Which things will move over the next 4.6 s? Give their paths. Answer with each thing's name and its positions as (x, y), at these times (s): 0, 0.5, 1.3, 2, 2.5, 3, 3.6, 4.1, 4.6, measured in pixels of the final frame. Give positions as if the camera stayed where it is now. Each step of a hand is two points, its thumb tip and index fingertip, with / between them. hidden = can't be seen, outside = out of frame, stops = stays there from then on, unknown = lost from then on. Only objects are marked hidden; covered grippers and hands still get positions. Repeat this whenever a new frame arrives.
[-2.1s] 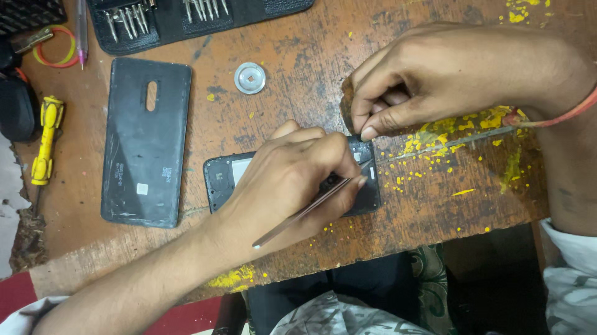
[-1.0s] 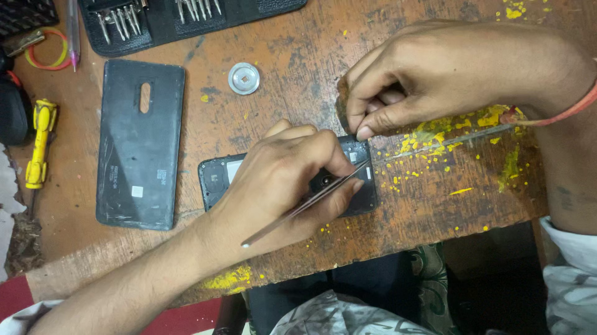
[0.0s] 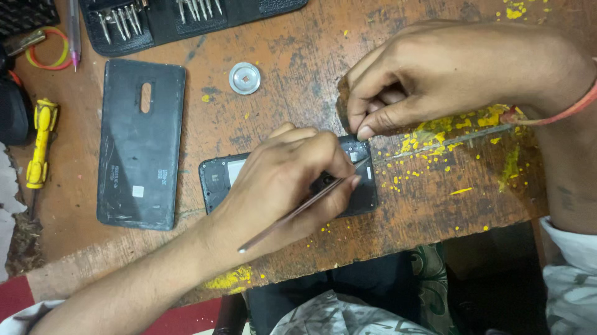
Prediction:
metal tweezers: (305, 207) (308, 206) (308, 207) (308, 203) (299, 199) (280, 185) (300, 208) stops
left hand: (352, 189)/(341, 178) (354, 192)/(340, 179) (352, 191)/(344, 179) (351, 185)/(341, 174) (350, 177)/(332, 167) (340, 155)/(320, 151) (349, 184)/(330, 171) stops
right hand: (367, 141)/(359, 130) (367, 140)/(359, 131) (366, 141)/(360, 131) (368, 140)/(359, 130) (386, 162)/(369, 135) (366, 139)/(366, 129) (383, 166)/(389, 143) (382, 158)/(394, 153) (373, 157)/(378, 143)

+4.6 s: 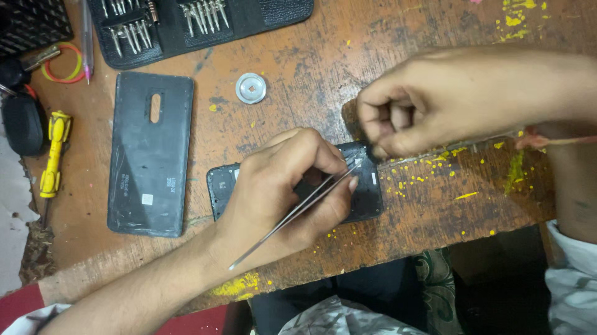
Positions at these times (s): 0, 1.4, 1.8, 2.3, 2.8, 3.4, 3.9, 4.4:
metal tweezers: (298, 212) (309, 216) (311, 218) (312, 216) (309, 216) (306, 220) (307, 219) (310, 216)
left hand: (351, 188)/(329, 176) (352, 195)/(344, 184) (353, 197)/(348, 188) (351, 197)/(345, 186) (353, 203)/(345, 194) (346, 210)/(334, 207) (350, 207)/(336, 206) (353, 198)/(345, 195)
right hand: (373, 162)/(379, 148) (374, 143)/(370, 130) (384, 163)/(371, 137) (376, 162)/(367, 133) (381, 161)/(369, 132) (381, 166)/(369, 133) (382, 165)/(372, 133) (381, 160)/(372, 132)

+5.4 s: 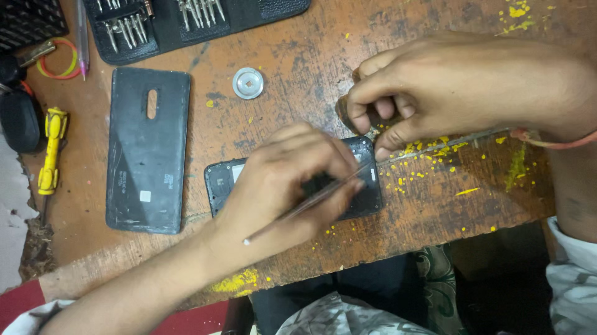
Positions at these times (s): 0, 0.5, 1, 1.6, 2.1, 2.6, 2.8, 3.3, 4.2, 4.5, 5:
metal tweezers: (309, 203) (308, 197) (318, 212) (314, 203) (319, 208) (309, 195) (311, 203) (327, 221) (317, 213) (312, 205) (321, 210)
left hand: (352, 191)/(342, 187) (358, 188)/(349, 176) (359, 184)/(351, 170) (358, 185)/(345, 175) (351, 174)/(344, 164) (357, 175)/(344, 164) (352, 186)/(341, 173) (358, 191)/(353, 175) (356, 185)/(351, 169) (362, 181)/(348, 174) (363, 179)/(352, 167)
right hand: (386, 153)/(381, 127) (384, 155)/(375, 129) (386, 156)/(394, 135) (385, 152)/(389, 132) (385, 153)/(389, 131) (386, 151)/(386, 132) stops

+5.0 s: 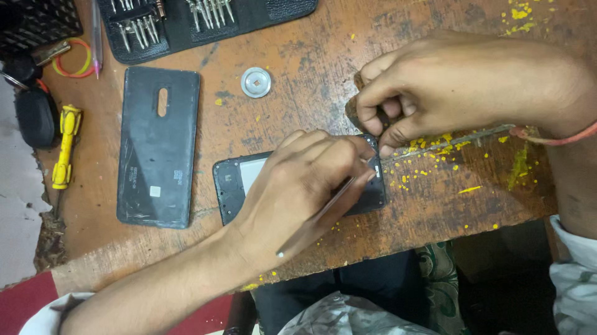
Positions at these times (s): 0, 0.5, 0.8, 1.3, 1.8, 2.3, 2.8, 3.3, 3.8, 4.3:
metal tweezers: (326, 209) (318, 199) (317, 201) (314, 197) (295, 179) (293, 175) (293, 184) (292, 188) stops
left hand: (368, 179)/(356, 167) (364, 175)/(349, 165) (367, 177)/(350, 167) (361, 178)/(344, 166) (353, 158)/(330, 147) (355, 152)/(326, 143) (362, 161)/(332, 164) (362, 167)/(327, 171) (362, 169)/(330, 170) (362, 162)/(332, 167)
right hand: (386, 153)/(387, 134) (389, 154)/(389, 133) (387, 155)/(389, 136) (384, 159)/(385, 138) (378, 156)/(386, 132) (384, 156)/(398, 143) (397, 143)/(409, 138) (394, 138)/(406, 131) (387, 134)/(398, 132) (382, 64)/(383, 80)

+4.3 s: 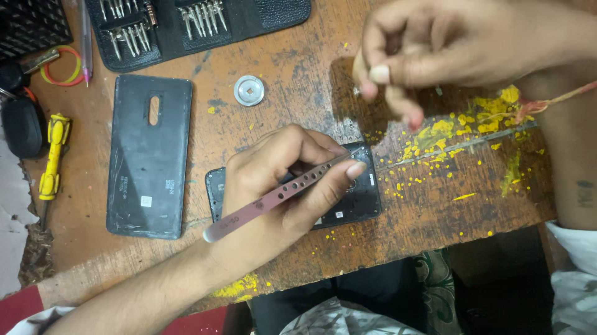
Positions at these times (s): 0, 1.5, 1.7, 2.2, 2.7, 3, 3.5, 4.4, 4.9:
metal tweezers: (283, 194) (312, 214) (311, 214) (312, 213) (315, 208) (318, 208) (314, 210) (315, 210) (310, 207)
left hand: (357, 168)/(327, 173) (355, 199)/(341, 184) (355, 198)/(343, 188) (355, 201)/(346, 192) (363, 193)/(348, 184) (365, 193)/(350, 182) (364, 192)/(347, 181) (355, 204)/(346, 194) (356, 196)/(344, 184)
right hand: (376, 70)/(377, 85) (374, 152)/(362, 149) (379, 154)/(372, 146) (377, 150)/(364, 147) (373, 149)/(362, 148) (369, 148)/(361, 148) (369, 150)/(361, 148) (368, 151)/(358, 148) (367, 148)/(355, 146)

